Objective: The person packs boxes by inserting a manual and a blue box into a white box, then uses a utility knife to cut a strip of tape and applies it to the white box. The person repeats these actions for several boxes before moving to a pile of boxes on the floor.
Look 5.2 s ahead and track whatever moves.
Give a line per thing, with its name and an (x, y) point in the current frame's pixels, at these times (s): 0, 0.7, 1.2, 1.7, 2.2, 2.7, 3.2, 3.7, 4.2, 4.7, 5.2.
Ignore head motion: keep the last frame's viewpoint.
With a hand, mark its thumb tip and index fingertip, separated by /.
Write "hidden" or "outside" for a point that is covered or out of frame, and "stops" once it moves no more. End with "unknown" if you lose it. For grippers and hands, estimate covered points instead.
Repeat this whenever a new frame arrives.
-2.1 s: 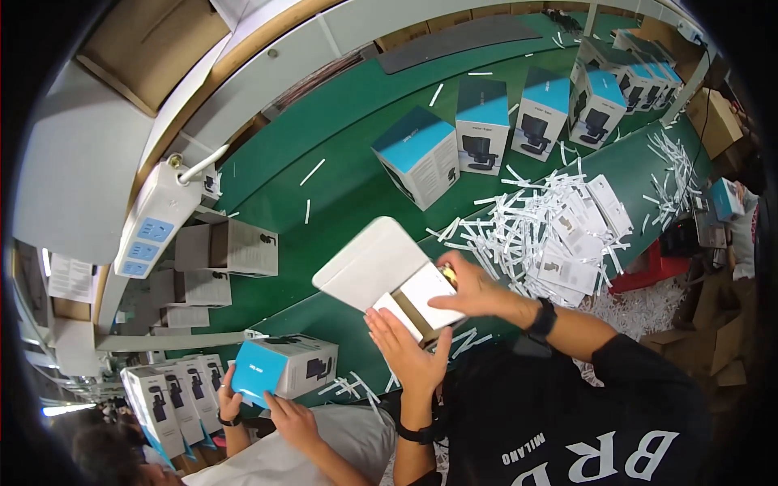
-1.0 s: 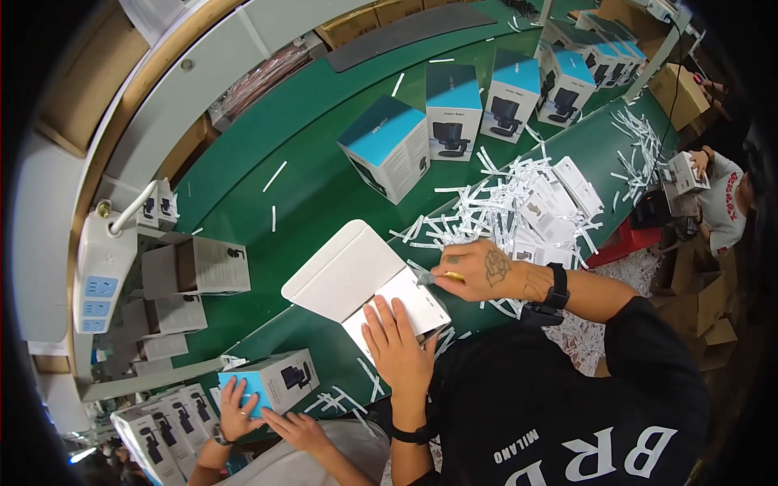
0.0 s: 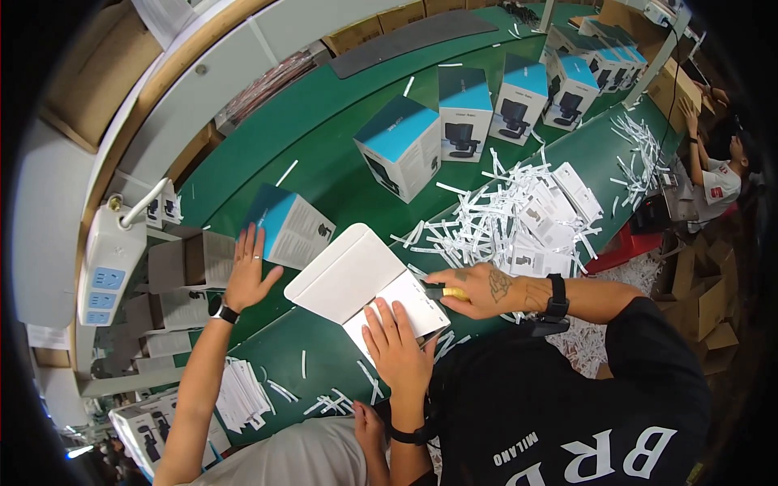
white and blue product box: (394, 316) (393, 309) (390, 309) (385, 310) (388, 311) (377, 331) (395, 316) (400, 322) (400, 326) (401, 328) (412, 328)
yellow utility knife: (446, 292) (437, 296) (432, 275) (366, 331) (402, 250) (408, 317) (448, 324) (447, 323) (446, 322) (460, 337) (460, 337)
left hand: (434, 334)/(393, 303) (430, 334)/(390, 306) (422, 333)/(409, 326) (417, 336)/(410, 331) (410, 340)/(403, 334) (354, 352)/(354, 327) (408, 335)/(404, 313) (420, 338)/(419, 314) (419, 356)/(420, 341) (411, 365)/(372, 351) (422, 367)/(404, 332)
right hand: (444, 302)/(432, 291) (443, 305)/(415, 299) (421, 290)/(421, 277) (362, 338)/(356, 330) (389, 254)/(380, 232) (390, 329)/(381, 315) (438, 326)/(440, 307) (436, 331)/(421, 309) (435, 348)/(412, 312) (444, 345)/(436, 336) (456, 339)/(450, 338)

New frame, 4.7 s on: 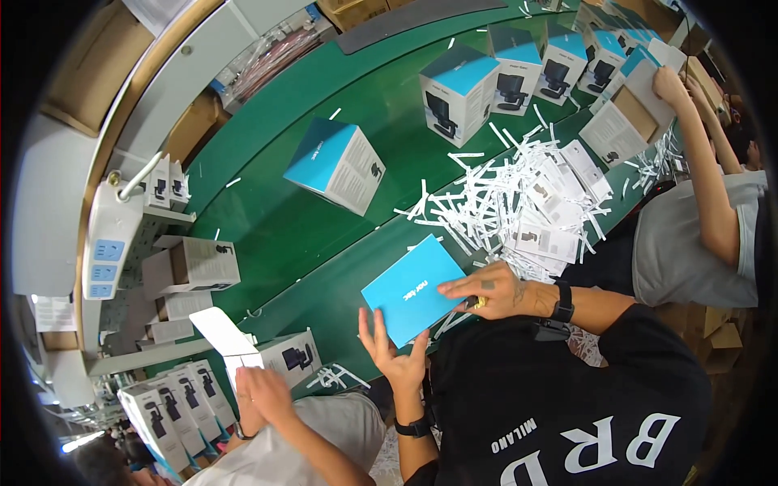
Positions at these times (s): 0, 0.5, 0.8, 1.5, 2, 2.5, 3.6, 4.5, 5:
white and blue product box: (415, 292) (426, 293) (430, 283) (299, 199) (318, 162) stops
left hand: (422, 331)/(382, 313) (435, 334)/(417, 294) (443, 310)/(414, 264) (313, 199)/(267, 199) (459, 356)/(447, 346) (483, 442)/(480, 438) outside outside outside
right hand: (458, 309)/(450, 297) (471, 304)/(465, 301) (462, 304)/(457, 297) (476, 312)/(467, 296) (444, 268)/(446, 262) (436, 366)/(441, 353) outside outside outside

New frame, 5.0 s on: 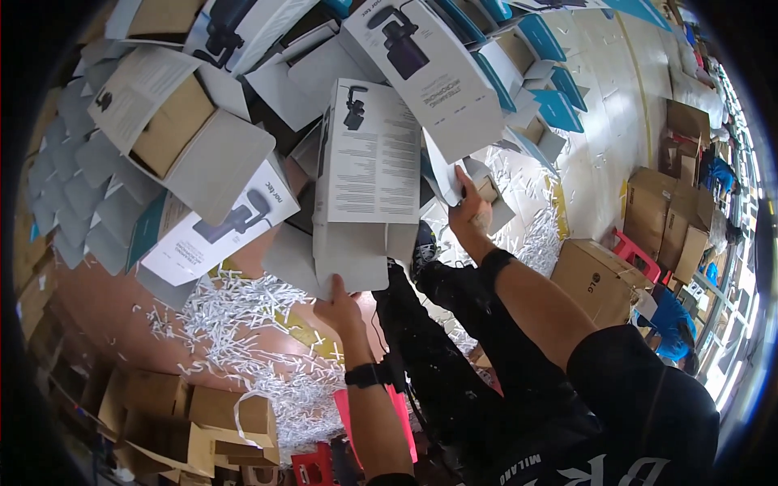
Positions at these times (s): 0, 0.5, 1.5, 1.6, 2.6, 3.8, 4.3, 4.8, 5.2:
white and blue product box: (368, 164) (365, 275) (397, 458) (408, 462) outside outside outside outside outside
white and blue product box: (425, 75) (429, 65) hidden hidden outside outside outside stops
white and blue product box: (433, 176) (433, 176) (588, 169) (506, 212) outside outside stops
left hand: (335, 275)/(330, 276) (378, 363)/(371, 358) (451, 467)/(455, 460) (459, 461)/(465, 456) outside outside outside outside outside
right hand: (451, 198)/(457, 169) (472, 172)/(476, 165) (570, 146)/(551, 127) (540, 143)/(527, 121) outside outside outside stops

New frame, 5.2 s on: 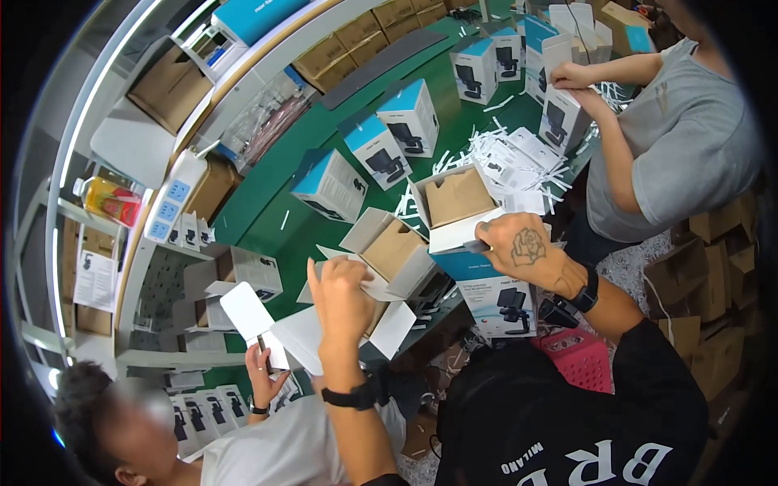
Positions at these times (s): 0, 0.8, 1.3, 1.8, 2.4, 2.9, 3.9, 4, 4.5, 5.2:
yellow utility knife: hidden hidden hidden hidden hidden hidden (489, 228) (505, 215) (515, 197) (455, 285)
white and blue product box: (399, 255) (399, 255) (399, 255) (399, 255) (399, 255) (380, 281) (319, 275) (302, 280) stops
white and blue product box: (370, 318) (370, 318) (370, 318) (370, 318) (346, 328) (328, 320) (271, 298) (261, 300) stops
white and blue product box: (457, 199) (466, 211) (461, 193) (440, 234) (440, 234) (429, 238) (373, 305) (366, 301) stops
white and blue product box: (496, 298) (524, 314) (568, 298) (548, 230) (433, 179) (429, 183) (431, 241) stops
white paper manual: hidden hidden hidden hidden hidden hidden hidden (491, 214) (492, 206) (425, 269)
left hand: (358, 290)/(367, 279) (493, 279)/(502, 253) (435, 239)/(451, 236) (385, 258)/(400, 251) (387, 366)/(381, 364) (368, 353)/(339, 368) (332, 360)/(329, 352) (387, 354)/(390, 352) (470, 253)/(463, 252) (430, 303)/(381, 283)
right hand: (486, 254)/(489, 239) (527, 282)/(512, 264) (582, 276)/(583, 259) (558, 170)/(559, 150) (434, 165)/(427, 151) (449, 174)/(452, 158) (475, 231)/(474, 228) (500, 221)/(502, 206) (509, 204)/(512, 192) (449, 281)/(435, 251)

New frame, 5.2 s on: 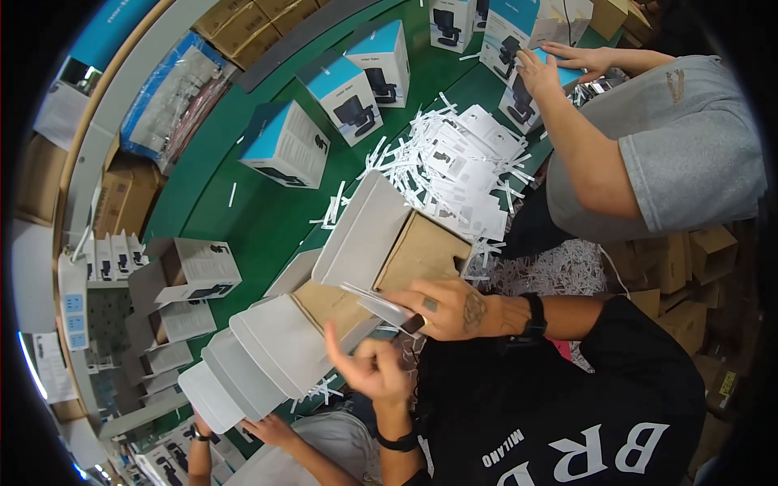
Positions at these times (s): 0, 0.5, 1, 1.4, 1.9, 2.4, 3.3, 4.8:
yellow utility knife: (417, 322) (481, 219) (453, 241) (445, 250) (440, 273) (412, 293) (363, 328) (415, 385)
white and blue product box: (421, 259) (421, 259) (409, 279) (398, 291) (385, 305) (380, 306) (372, 315) (356, 373)
left hand: (389, 338)/(329, 320) (414, 342)/(378, 325) (441, 309)/(416, 277) (435, 316)/(407, 286) (421, 332)/(399, 299) (412, 332)/(396, 301) (422, 345)/(421, 332) (379, 369)/(375, 343)
right hand: (409, 313)/(391, 287) (457, 233)/(458, 220) (453, 247)/(446, 228) (457, 252)/(446, 242) (446, 271)/(430, 263) (439, 321)/(412, 303) (368, 328)/(360, 325) (405, 379)/(410, 341)

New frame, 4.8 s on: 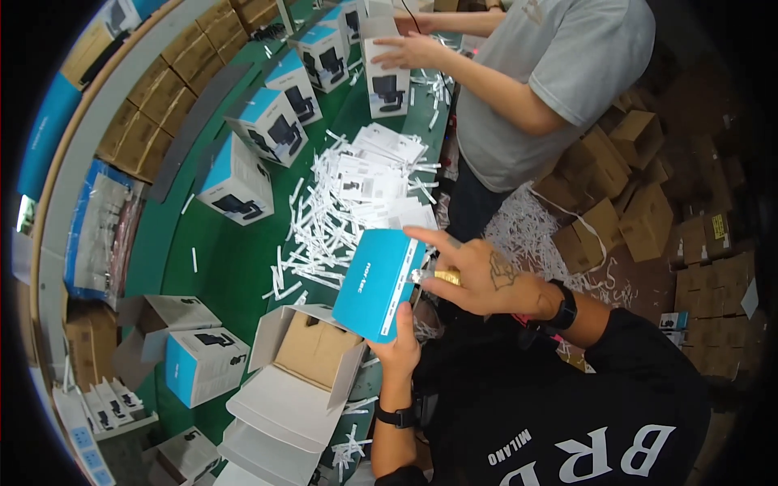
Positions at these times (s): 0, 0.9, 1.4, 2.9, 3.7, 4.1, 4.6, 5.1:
yellow utility knife: (440, 276) (437, 279) (426, 288) (471, 292) (287, 334) (376, 296) (445, 220) (435, 375)
white and blue product box: (311, 352) (311, 352) (311, 352) (311, 352) (311, 352) (318, 357) (320, 308) (314, 310)
white and blue product box: (383, 286) (376, 301) (371, 300) (319, 244) (210, 235) stops
white paper manual: hidden hidden hidden hidden hidden (404, 242) (409, 237) (291, 357)
left hand: (402, 306)/(385, 289) (396, 331)/(393, 332) (394, 346)/(379, 350) (346, 276)/(278, 230) (390, 380)/(292, 332) (351, 384)/(320, 394) (334, 357)/(298, 361) (321, 373)/(272, 380)
right hand: (429, 281)/(410, 232) (422, 299)/(397, 246) (421, 307)/(409, 287) (463, 272)/(463, 263) (297, 355)/(275, 345) (374, 309)/(367, 295) (433, 232)/(439, 214) (391, 345)/(355, 349)

